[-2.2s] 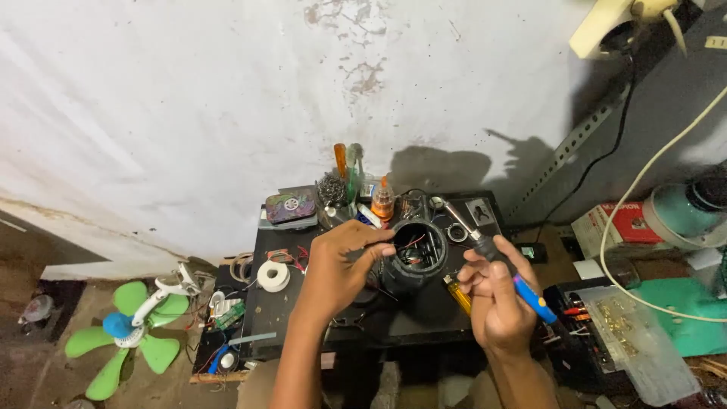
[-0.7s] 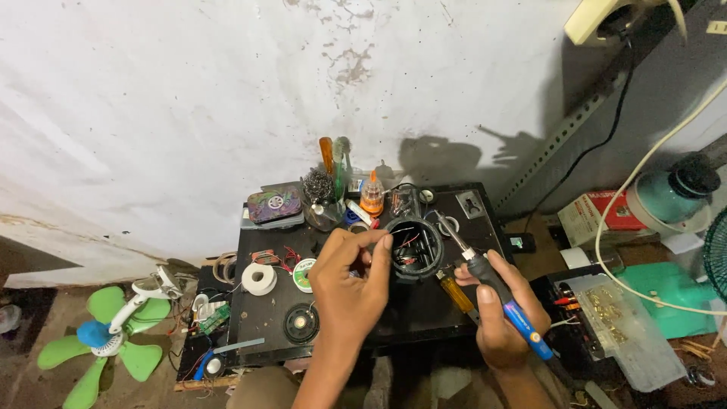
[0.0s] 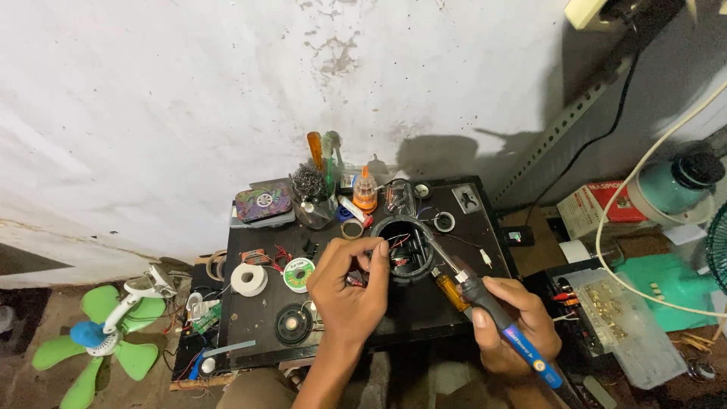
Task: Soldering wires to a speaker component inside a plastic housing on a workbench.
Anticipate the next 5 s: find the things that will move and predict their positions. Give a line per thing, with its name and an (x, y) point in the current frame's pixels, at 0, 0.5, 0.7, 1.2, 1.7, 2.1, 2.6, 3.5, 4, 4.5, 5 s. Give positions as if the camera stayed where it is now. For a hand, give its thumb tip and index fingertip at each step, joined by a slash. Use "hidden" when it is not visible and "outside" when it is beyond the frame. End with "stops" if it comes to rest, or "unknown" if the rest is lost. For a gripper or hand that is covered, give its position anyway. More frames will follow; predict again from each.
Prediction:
blue-handled soldering iron: (491, 308) (484, 308) (481, 310) (475, 308) (475, 308) (474, 307) (475, 308) (475, 309) (474, 308) (479, 311) (479, 317)
right hand: (476, 310)/(492, 284) (471, 312)/(486, 287) (466, 312)/(480, 286) (458, 309)/(471, 283) (460, 309)/(472, 284) (458, 309)/(471, 282) (458, 308)/(473, 284) (460, 311)/(473, 286) (459, 310)/(471, 283) (463, 314)/(479, 290) (461, 315)/(481, 294)

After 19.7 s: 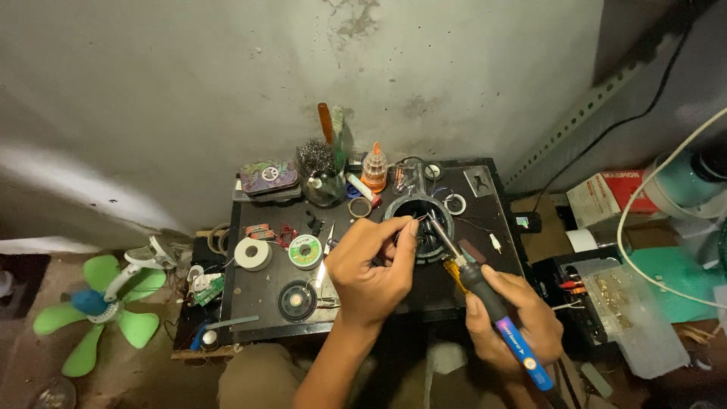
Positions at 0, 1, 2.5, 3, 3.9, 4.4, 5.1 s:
blue-handled soldering iron: (488, 299) (489, 298) (490, 299) (492, 299) (487, 301) (486, 301) (534, 274)
left hand: (409, 222)/(415, 226) (409, 222)/(413, 224) (412, 225)/(413, 221) (411, 223)/(412, 221) (415, 225)/(414, 220) (415, 225)/(416, 219) (279, 198)/(279, 195)
right hand: (470, 294)/(490, 272) (470, 293)/(489, 272) (472, 292)/(490, 273) (474, 293)/(492, 272) (469, 297)/(488, 278) (467, 297)/(488, 275) (524, 269)/(531, 244)

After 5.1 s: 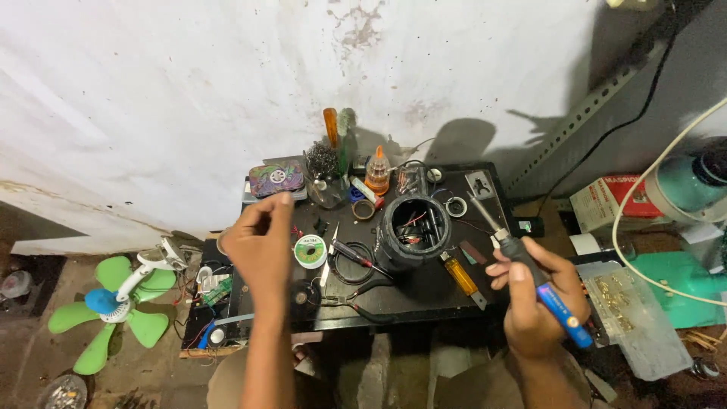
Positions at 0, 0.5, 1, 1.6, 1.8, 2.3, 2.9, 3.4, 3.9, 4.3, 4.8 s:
blue-handled soldering iron: (529, 270) (538, 266) (533, 263) (517, 274) (516, 273) (528, 269) (538, 268) (553, 281) (597, 232) (586, 225) (563, 212)
left hand: (286, 197)/(286, 194) (218, 213)/(185, 188) (416, 235)/(410, 215) (414, 226)/(414, 225) (416, 227)/(417, 227) (375, 228)/(412, 218) (364, 220)/(383, 233) (379, 206)/(386, 221) (395, 222)/(389, 219) (398, 231)/(395, 221) (394, 222)/(396, 229)
right hand: (519, 266)/(526, 242) (527, 260)/(533, 236) (520, 254)/(527, 233) (504, 273)/(513, 247) (504, 271)/(514, 245) (515, 264)/(524, 243) (524, 261)/(535, 236) (538, 268)/(543, 246) (566, 223)/(559, 213) (548, 217)/(542, 211) (521, 205)/(517, 201)

